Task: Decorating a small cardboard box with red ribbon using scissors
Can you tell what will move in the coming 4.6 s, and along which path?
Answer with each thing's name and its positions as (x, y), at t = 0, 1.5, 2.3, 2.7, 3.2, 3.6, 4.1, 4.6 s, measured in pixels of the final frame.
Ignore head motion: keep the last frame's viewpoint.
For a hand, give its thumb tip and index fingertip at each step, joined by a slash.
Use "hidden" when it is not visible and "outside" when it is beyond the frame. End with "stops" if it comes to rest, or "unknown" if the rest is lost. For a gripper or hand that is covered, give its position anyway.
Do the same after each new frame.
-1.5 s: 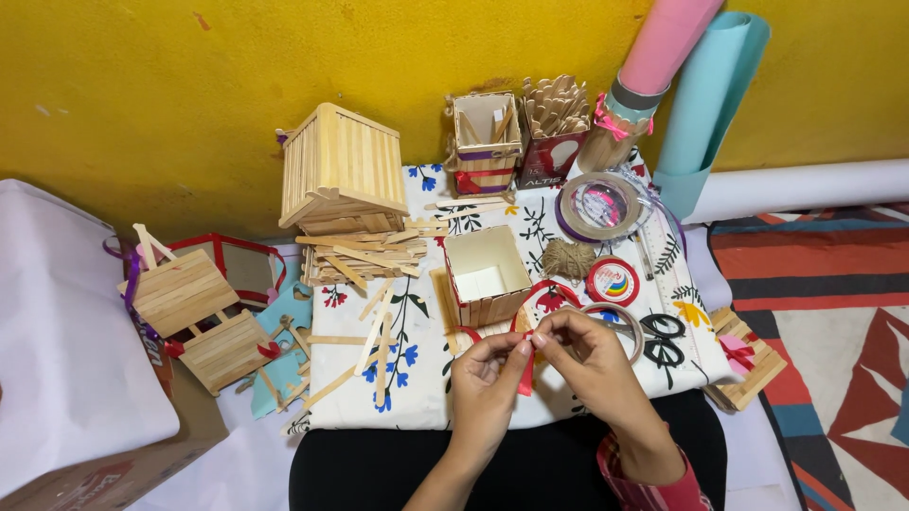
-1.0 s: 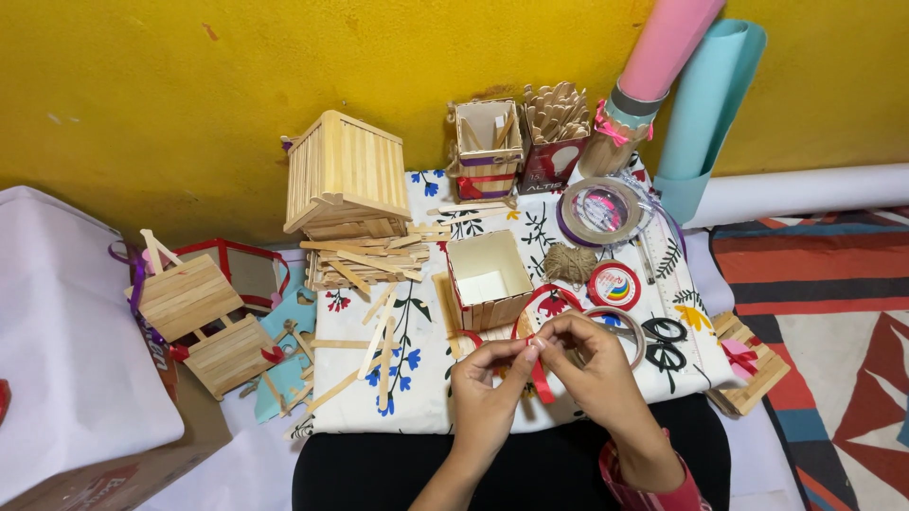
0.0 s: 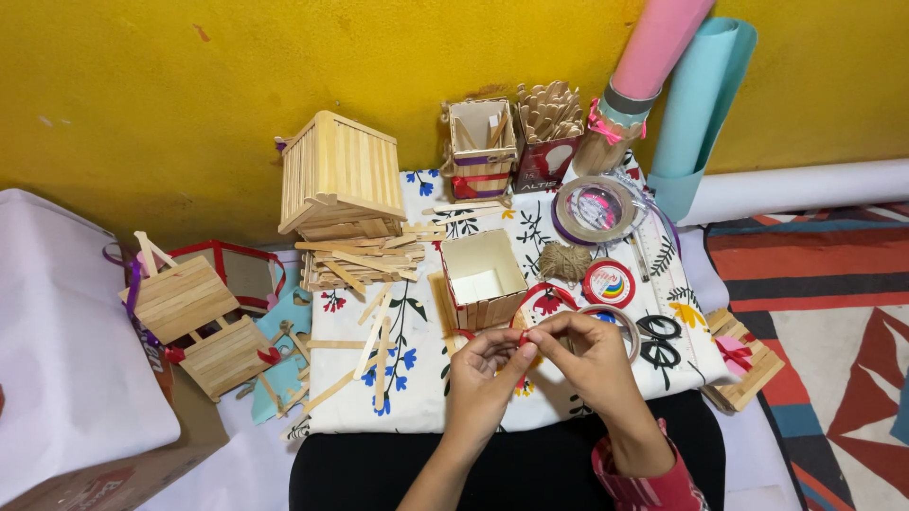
black-handled scissors: (629, 331) (623, 330) (587, 360) (559, 372) (568, 364) (555, 370) stops
red ribbon piece: (523, 341) (523, 345) (482, 335) (502, 348) stops
left hand: (532, 353)/(527, 339) (527, 356)/(525, 352) (487, 346)/(484, 341) (503, 359)/(498, 351) (507, 357)/(506, 349) (511, 369)/(509, 356) (512, 370)/(513, 359) (506, 367)/(506, 362)
right hand: (537, 342)/(532, 338) (674, 359)/(659, 331) (597, 423)/(616, 371) (568, 428)/(595, 396) (578, 430)/(589, 384) (572, 435)/(597, 389) (574, 425)/(603, 399) (574, 448)/(581, 395)

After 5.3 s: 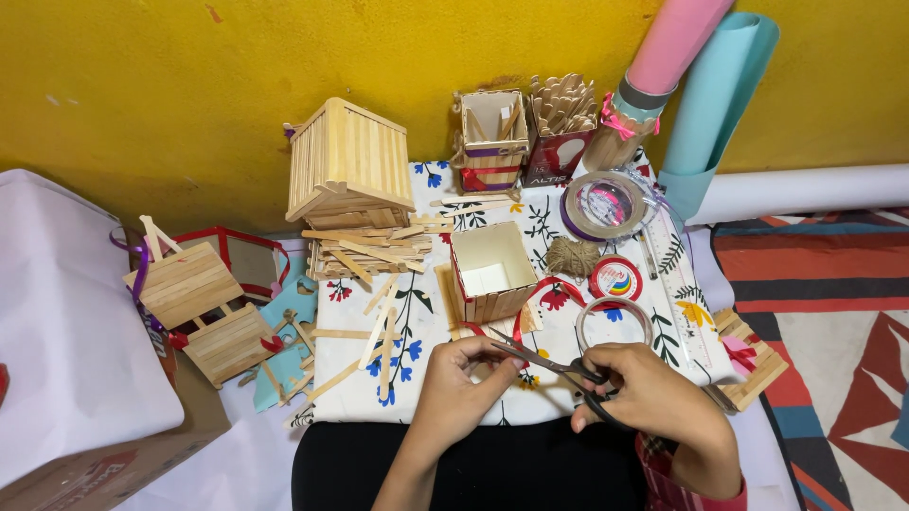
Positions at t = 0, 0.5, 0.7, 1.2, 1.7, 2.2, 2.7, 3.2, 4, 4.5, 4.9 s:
black-handled scissors: (558, 369) (557, 370) (557, 370) (555, 369) (554, 373) (582, 358) (568, 367) (565, 367) (557, 370) (567, 370) (558, 374)
right hand: (569, 430)/(608, 392) (570, 427)/(610, 396) (569, 430)/(609, 397) (570, 420)/(602, 401) (570, 436)/(602, 398) (587, 428)/(614, 381) (578, 427)/(615, 392) (582, 422)/(618, 393) (567, 431)/(605, 396) (585, 441)/(610, 395) (574, 436)/(611, 400)

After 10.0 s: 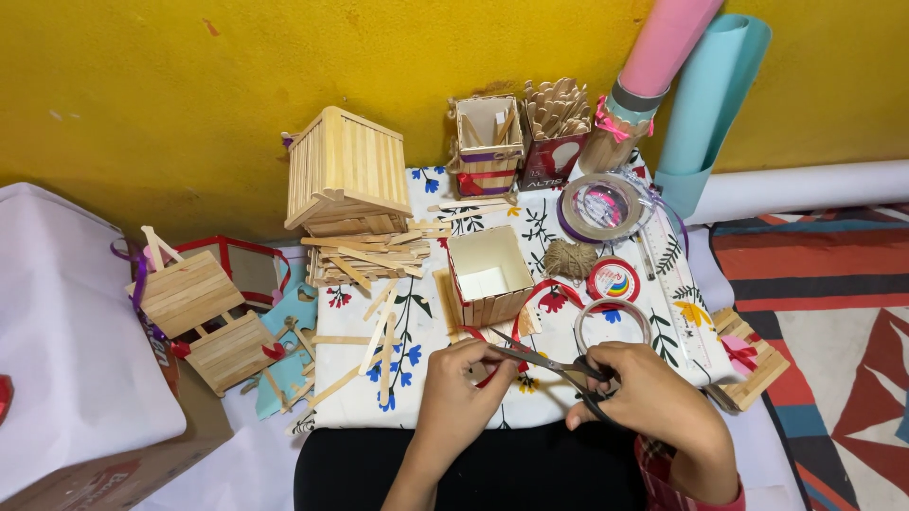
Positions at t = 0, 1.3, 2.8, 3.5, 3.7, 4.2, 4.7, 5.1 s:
black-handled scissors: (555, 366) (558, 367) (632, 292) stops
red ribbon piece: (500, 369) (496, 368) (528, 358) (533, 346) (519, 361) (536, 375) stops
white tape roll: (612, 331) (612, 331) (612, 331) (612, 331) (612, 331) (604, 333) (607, 328) (578, 317)
left hand: (512, 368)/(512, 365) (510, 367)/(513, 364) (537, 363)/(542, 334) (516, 356)/(514, 348) (492, 350)/(491, 335) (526, 367)/(528, 359) (545, 372)/(546, 362) (573, 379)/(564, 353)
right hand: (566, 429)/(605, 391) (568, 420)/(607, 388) (654, 334)/(659, 319) (566, 357)/(568, 350) (546, 369)/(545, 369) (605, 396)/(608, 365) (602, 367)/(610, 360) (605, 324)/(597, 317)

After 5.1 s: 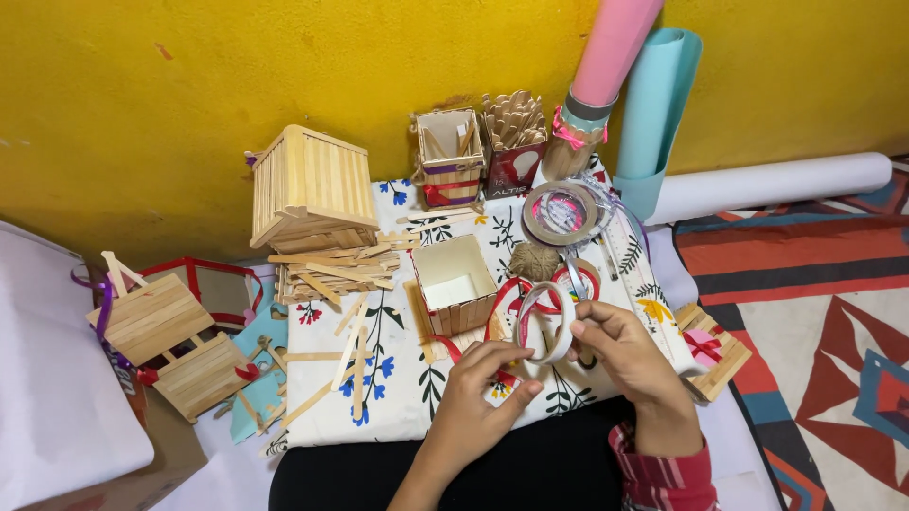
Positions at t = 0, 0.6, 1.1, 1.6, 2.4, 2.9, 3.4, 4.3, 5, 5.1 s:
black-handled scissors: (579, 287) (579, 287) (579, 287) (579, 287) (582, 302) (567, 311) (570, 331) (571, 389) (553, 391) (553, 390)
white tape roll: (545, 322) (527, 386) (516, 374) (524, 381) (488, 365) (501, 368) (489, 389) (455, 379) (461, 387) (461, 386)
ball of jute twine: (534, 261) (534, 261) (534, 261) (534, 261) (534, 261) (528, 265) (511, 293) (503, 237) stops
left hand: (543, 384)/(534, 359) (532, 393)/(533, 396) (506, 396)/(526, 390) (509, 401)/(527, 399) (511, 409)/(512, 344) (520, 396)/(517, 378) (520, 391)/(521, 372) (479, 373)/(477, 365) (495, 378)/(494, 373) (495, 378)/(493, 372)
right hand: (575, 328)/(567, 321) (552, 387)/(541, 380) (550, 367)/(526, 351) (560, 355)/(549, 355) (578, 362)/(597, 306) (583, 373)/(578, 321) (595, 361)/(612, 346) (602, 453)/(616, 414) (578, 450)/(607, 420) (577, 448)/(607, 420)

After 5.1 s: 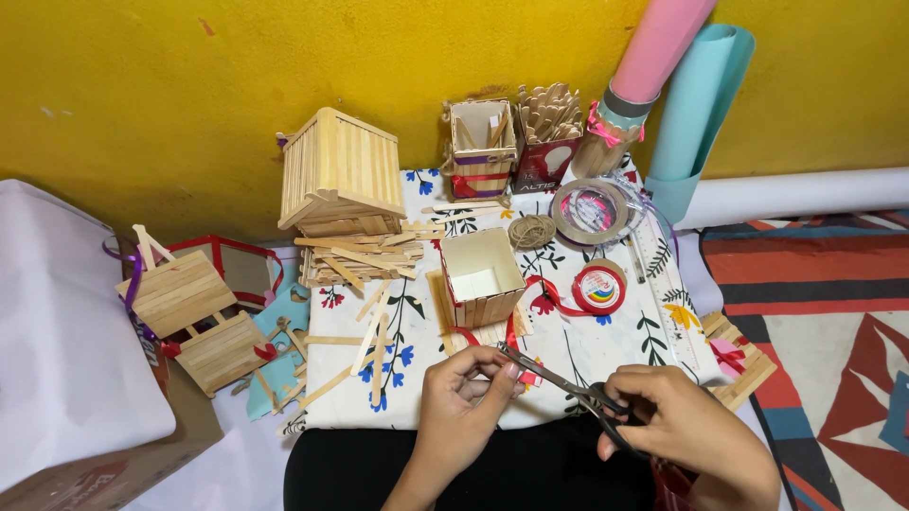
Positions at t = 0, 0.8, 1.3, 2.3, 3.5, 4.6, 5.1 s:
black-handled scissors: (574, 389) (603, 352) (587, 382) (623, 341) stops
red ribbon piece: (527, 378) (527, 378) (527, 378) (527, 378) (527, 378) (506, 375) (525, 361)
white tape roll: (483, 379) (480, 381) (495, 373) (555, 394) (577, 358) (595, 353) (595, 353)
left hand: (515, 373)/(514, 367) (516, 376)/(511, 369) (524, 377)/(532, 373) (542, 419)/(539, 405) (518, 370)/(534, 347) (486, 379)/(484, 375) (473, 362)/(486, 370)
right hand: (593, 448)/(626, 423) (633, 387)/(640, 387) (636, 394)/(622, 367) (570, 408)/(544, 375) (540, 356)/(546, 351) (514, 384)/(510, 361) (534, 364)/(536, 334)

